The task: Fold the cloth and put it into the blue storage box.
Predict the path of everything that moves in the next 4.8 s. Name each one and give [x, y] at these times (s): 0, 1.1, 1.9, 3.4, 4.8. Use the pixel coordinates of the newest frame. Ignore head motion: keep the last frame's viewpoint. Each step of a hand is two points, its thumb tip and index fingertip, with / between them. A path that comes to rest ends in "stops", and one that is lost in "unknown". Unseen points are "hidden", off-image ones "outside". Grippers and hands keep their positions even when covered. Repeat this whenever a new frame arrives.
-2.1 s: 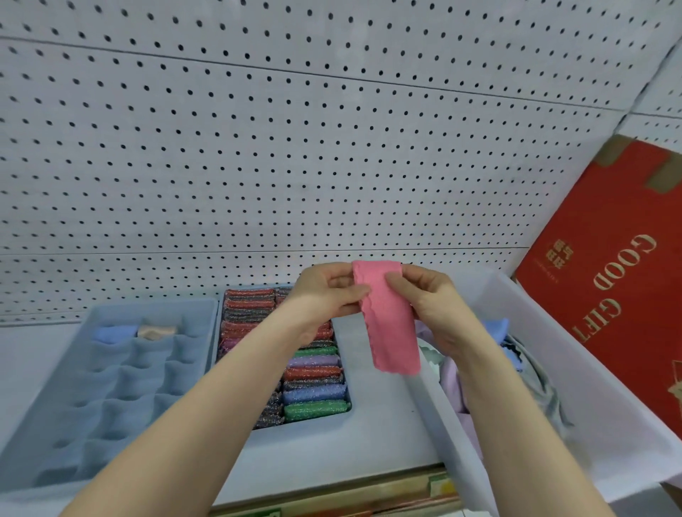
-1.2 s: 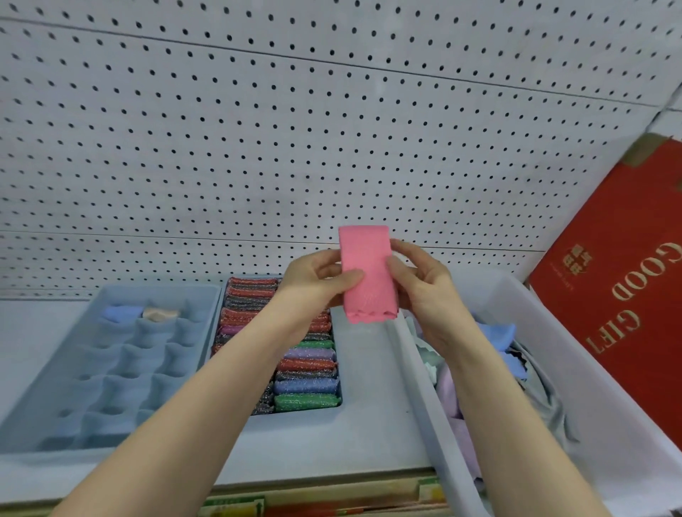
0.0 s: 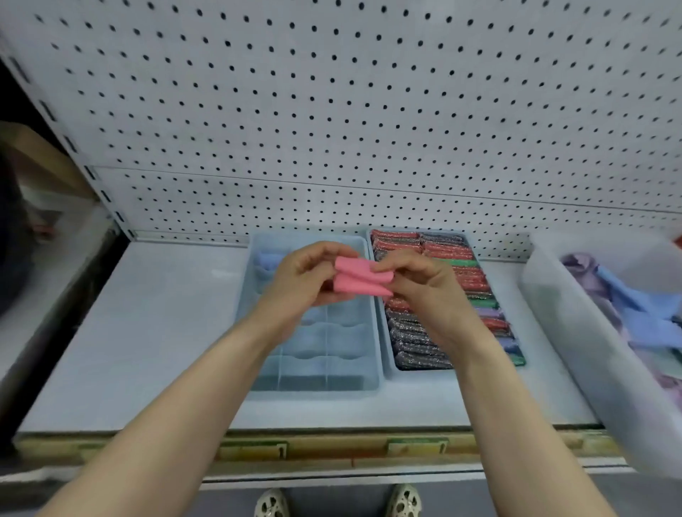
pink cloth: [362, 277] [332, 261] [322, 269] [356, 272] [356, 272]
light blue cloth: [646, 313] [646, 313] [646, 313] [623, 284] outside
left hand: [337, 263]/[355, 257] [312, 267]/[317, 265] [305, 268]/[306, 270] outside/[629, 260] outside
right hand: [379, 283]/[375, 268] [357, 282]/[346, 267] [334, 265]/[326, 268] outside outside

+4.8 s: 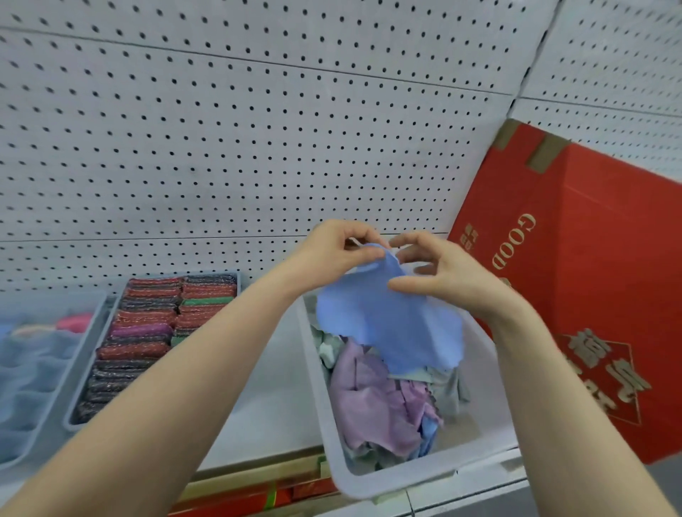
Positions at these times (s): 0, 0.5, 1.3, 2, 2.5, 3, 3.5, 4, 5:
light blue cloth: [391, 314] [391, 278] [379, 299] [392, 290] [352, 300] [384, 279] [376, 269] [376, 262] [385, 287]
left hand: [380, 250]/[385, 250] [329, 235]/[333, 238] [364, 249]/[363, 252] [373, 239]/[359, 230] [358, 240]/[353, 260] [345, 220]/[353, 216] [380, 216]/[374, 216] [362, 216]/[377, 203] [350, 262]/[380, 258]
right hand: [392, 286]/[390, 257] [449, 221]/[442, 225] [392, 243]/[399, 269] [422, 234]/[406, 226] [424, 223]/[409, 233] [419, 239]/[410, 233] [394, 216]/[385, 232] [400, 250]/[383, 243] [400, 269]/[386, 261]

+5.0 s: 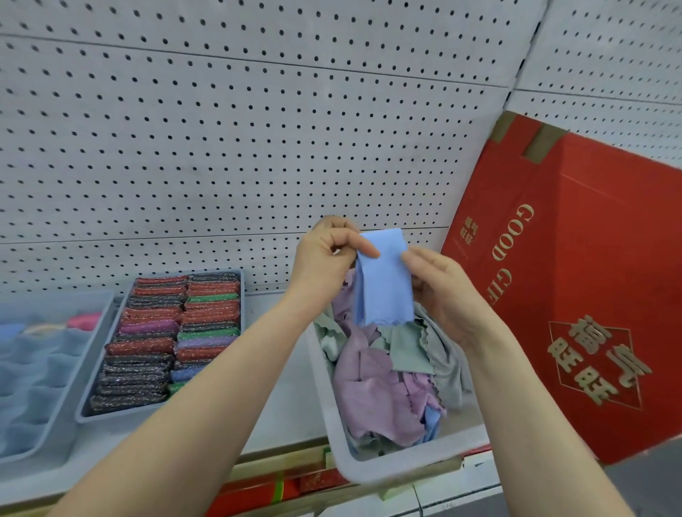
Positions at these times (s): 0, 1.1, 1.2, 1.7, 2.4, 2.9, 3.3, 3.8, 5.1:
light blue cloth: [384, 277] [370, 266] [369, 266] [329, 316] [51, 375] outside outside outside hidden
lilac cloth: [372, 389] [372, 389] [372, 389] [372, 389] [372, 389] hidden hidden hidden [368, 373]
left hand: [349, 254]/[378, 248] [355, 285]/[371, 266] [373, 283]/[363, 257] [307, 307]/[319, 301] [44, 378]/[38, 357] outside outside outside [320, 315]/[327, 299]
right hand: [398, 260]/[385, 253] [380, 278]/[388, 253] [380, 281]/[383, 256] [347, 318]/[338, 308] [59, 384]/[61, 376] outside outside outside [360, 312]/[367, 313]

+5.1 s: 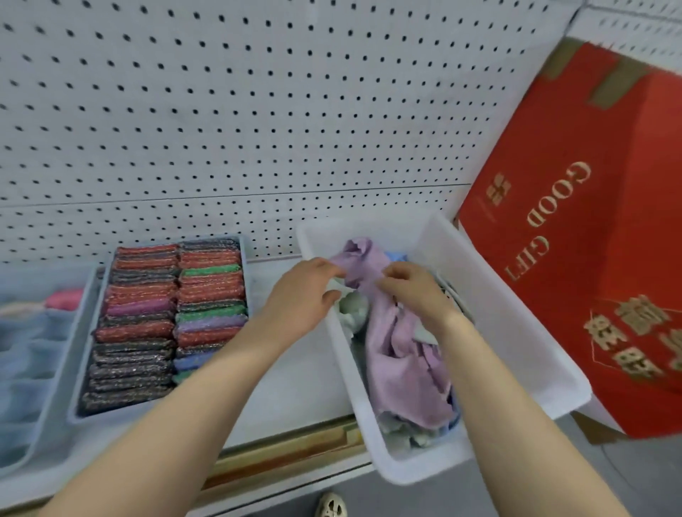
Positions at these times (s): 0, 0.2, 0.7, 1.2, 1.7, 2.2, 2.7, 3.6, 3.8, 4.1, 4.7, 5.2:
lilac cloth: [396, 357] [401, 301] [424, 290] [476, 272] [463, 276] [435, 310] [439, 288] [430, 255] [435, 268] [433, 265] [443, 250] [443, 284]
left hand: [339, 291]/[344, 272] [380, 253]/[356, 224] [424, 226]/[407, 229] [450, 226]/[440, 195] [429, 247]/[407, 246] [359, 204]/[375, 204] [425, 187]/[434, 195] [391, 180]/[404, 184] [387, 189]/[397, 202] [430, 183]/[431, 210] [413, 166]/[438, 153] [414, 264]/[414, 250]
right hand: [381, 286]/[390, 288] [413, 242]/[422, 246] [470, 206]/[458, 190] [457, 184]/[455, 180] [508, 174]/[510, 173] [450, 296]/[433, 300] [426, 221]/[442, 210] [489, 193]/[482, 197] [468, 199]/[472, 205] [452, 182]/[450, 196] [464, 226]/[435, 210] [431, 249]/[424, 240]

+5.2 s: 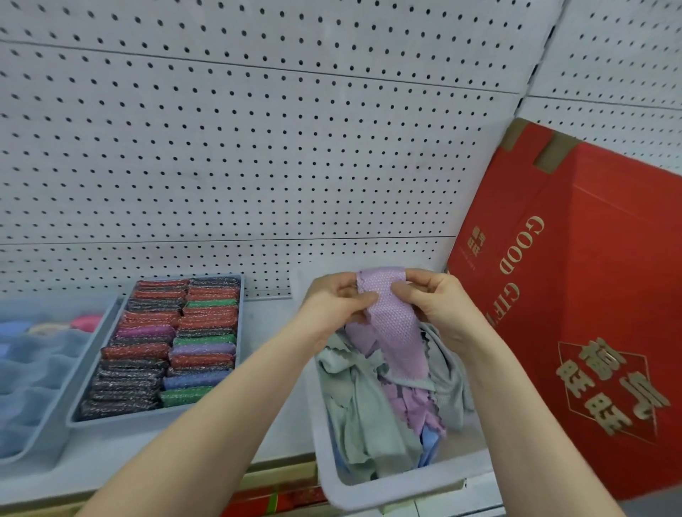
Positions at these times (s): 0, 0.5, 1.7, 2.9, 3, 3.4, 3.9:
lilac cloth: [392, 314] [375, 288] [367, 307] [250, 358] [213, 365] [31, 383] [23, 337]
left hand: [375, 299]/[376, 286] [354, 254]/[383, 250] [344, 281]/[360, 274] [240, 360]/[235, 335] [199, 371]/[196, 344] outside outside
right hand: [391, 286]/[386, 279] [406, 262]/[391, 249] [386, 283]/[375, 281] [262, 343]/[256, 353] [221, 360]/[217, 361] [33, 389]/[39, 381] [29, 346]/[30, 333]

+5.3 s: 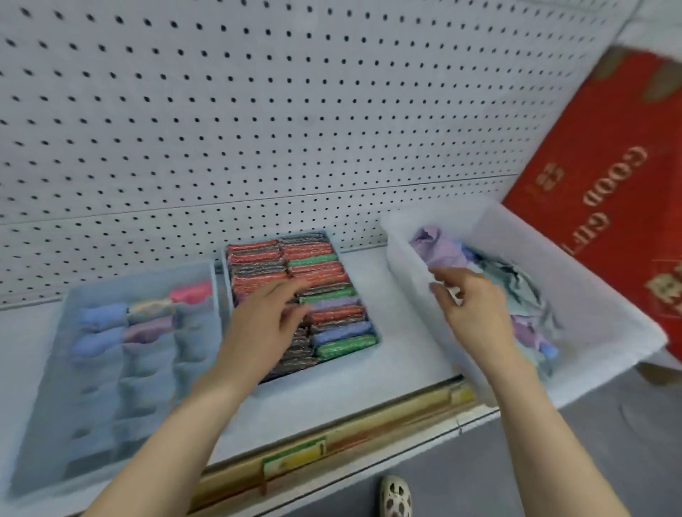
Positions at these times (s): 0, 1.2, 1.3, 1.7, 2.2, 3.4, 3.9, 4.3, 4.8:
lilac cloth: [439, 249] [488, 245] [496, 246] [488, 252] [481, 260] [507, 265] [480, 261] [489, 240] [485, 246]
left hand: [309, 304]/[312, 280] [519, 208]/[519, 203] [521, 207]/[520, 206] [517, 206]/[519, 209] [541, 183]/[537, 184] [455, 179]/[479, 174] [540, 185]/[532, 159] [502, 192]/[507, 162] [496, 168]/[498, 163]
right hand: [435, 287]/[432, 274] [532, 201]/[514, 204] [537, 201]/[527, 206] [561, 201]/[537, 205] [539, 215]/[525, 185] [586, 226]/[581, 237] [532, 190]/[531, 168] [558, 168]/[567, 167] [557, 166]/[560, 172]

